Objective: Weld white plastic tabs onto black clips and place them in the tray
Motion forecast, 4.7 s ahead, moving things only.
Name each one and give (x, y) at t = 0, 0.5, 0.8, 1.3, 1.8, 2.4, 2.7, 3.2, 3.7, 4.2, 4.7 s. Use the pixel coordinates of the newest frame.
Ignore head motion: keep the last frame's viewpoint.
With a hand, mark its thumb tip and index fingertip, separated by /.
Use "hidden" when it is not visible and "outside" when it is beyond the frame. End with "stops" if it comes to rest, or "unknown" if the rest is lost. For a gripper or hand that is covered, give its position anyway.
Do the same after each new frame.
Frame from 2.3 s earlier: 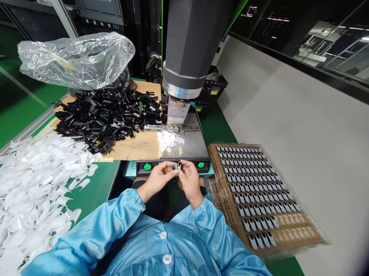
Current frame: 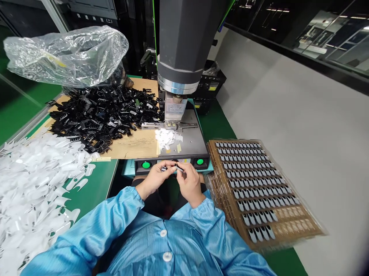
black clip with white tab: (164, 169) (176, 180) (183, 186) (235, 211) (290, 245) (282, 236) stops
black clip with white tab: (179, 169) (199, 182) (212, 190) (234, 205) (265, 223) (297, 241) (289, 234) stops
left hand: (177, 168)/(177, 164) (175, 168)/(179, 170) (182, 181)/(184, 177) (187, 193)/(190, 188) (186, 191)/(186, 188) (186, 190)/(185, 188) (185, 189)/(185, 188) (184, 178)/(185, 173) (165, 153)/(164, 150) (171, 147)/(167, 146) (170, 148)/(168, 146)
right hand: (180, 171)/(177, 164) (174, 183)/(175, 174) (180, 184)/(180, 177) (222, 203)/(224, 196) (280, 239)/(283, 236) (289, 243)/(292, 234) (286, 240)/(286, 232) (231, 173)/(229, 166) (181, 140)/(182, 136) (186, 140)/(184, 139) (187, 140)/(185, 140)

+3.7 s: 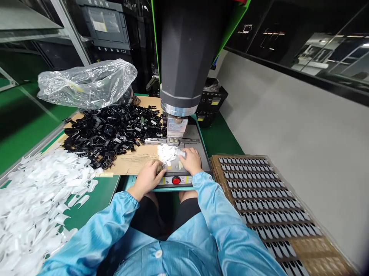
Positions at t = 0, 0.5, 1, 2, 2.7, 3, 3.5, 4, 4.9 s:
white plastic tab: hidden hidden hidden (171, 151) (167, 142) hidden hidden hidden hidden
white plastic tab: hidden hidden hidden (184, 154) (183, 146) hidden hidden hidden hidden
left hand: (165, 170)/(164, 166) (171, 164)/(167, 161) (170, 164)/(168, 162) (171, 157)/(171, 156) (167, 144)/(168, 144) (173, 143)/(174, 143) (175, 147)/(175, 141) (121, 156)/(118, 153) (129, 162)/(139, 154)
right hand: (181, 155)/(182, 151) (186, 156)/(184, 155) (187, 156)/(186, 155) (188, 155)/(186, 150) (186, 148)/(184, 145) (178, 144)/(174, 141) (178, 147)/(175, 138) (140, 148)/(133, 140) (170, 149)/(166, 145)

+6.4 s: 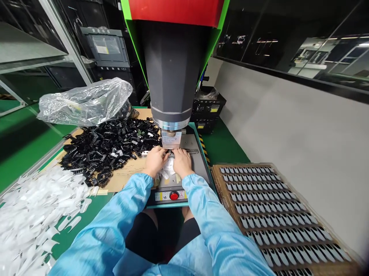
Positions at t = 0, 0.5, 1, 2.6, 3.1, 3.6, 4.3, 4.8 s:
black plastic clip: (167, 152) (169, 152) (169, 152) hidden (168, 152) (165, 183) (165, 194) (167, 194)
black plastic clip: (173, 152) (173, 152) (173, 152) hidden (174, 152) (172, 184) (171, 195) (172, 196)
left hand: (169, 154)/(168, 152) (166, 159)/(164, 149) (141, 195)/(142, 177) (169, 158)/(166, 144) (172, 152)/(171, 147) (167, 190)/(166, 181) (166, 203)/(166, 192) (167, 203)/(166, 193)
right hand: (175, 157)/(172, 151) (179, 161)/(176, 149) (203, 196)/(197, 178) (176, 157)/(180, 146) (173, 151)/(174, 147) (171, 189)/(171, 180) (170, 199)/(173, 188) (170, 200)/(173, 189)

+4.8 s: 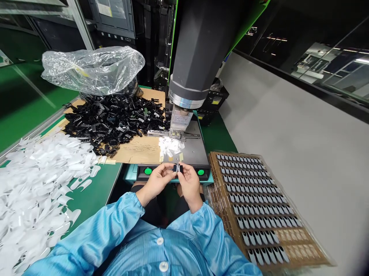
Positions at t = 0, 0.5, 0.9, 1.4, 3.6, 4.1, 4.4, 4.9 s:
black plastic clip: (181, 169) (181, 168) (183, 170) (183, 171) (192, 141) (196, 142) stops
left hand: (176, 174)/(175, 167) (176, 174)/(175, 167) (173, 168)/(173, 167) (170, 168)/(176, 166) unknown
right hand: (178, 171)/(180, 164) (179, 172)/(180, 164) (184, 170)/(184, 163) (185, 171)/(184, 164) (193, 146)/(191, 143) (183, 147)/(182, 143) (187, 147)/(185, 146) (191, 146)/(190, 146)

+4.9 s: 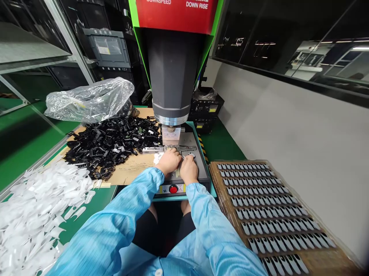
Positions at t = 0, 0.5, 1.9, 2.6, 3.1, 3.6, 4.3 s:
white plastic tab: (178, 154) (168, 151) (166, 148) hidden hidden hidden hidden
white plastic tab: hidden (177, 153) (171, 148) hidden hidden hidden hidden
black plastic clip: hidden hidden hidden hidden hidden (122, 168) (166, 147)
black plastic clip: hidden hidden hidden hidden hidden (143, 162) (172, 148)
left hand: (179, 160)/(180, 162) (163, 154)/(168, 152) (167, 169)/(167, 166) (110, 172)/(107, 169) (124, 171)/(131, 165) (118, 166)/(118, 164) (165, 149)/(167, 146)
right hand: (185, 159)/(185, 159) (181, 156)/(178, 152) (177, 168)/(176, 166) (149, 169)/(145, 165) (131, 166)/(125, 162) (144, 165)/(140, 162) (175, 154)/(171, 145)

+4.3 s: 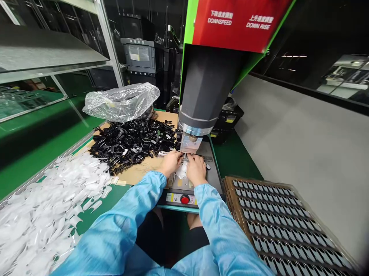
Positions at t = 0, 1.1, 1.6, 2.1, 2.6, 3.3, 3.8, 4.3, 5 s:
black plastic clip: (182, 155) hidden hidden hidden (182, 155) (177, 164) (173, 182) (178, 193) (178, 199)
black plastic clip: (188, 156) hidden hidden hidden (191, 157) (189, 156) (181, 183) (184, 195) (185, 199)
left hand: (181, 157)/(183, 154) (149, 188)/(157, 170) (151, 189)/(157, 171) (160, 180)/(161, 172) (186, 159)/(185, 145) (181, 168)/(179, 162) (174, 189)/(172, 181) (179, 200)/(178, 191) (179, 200)/(179, 195)

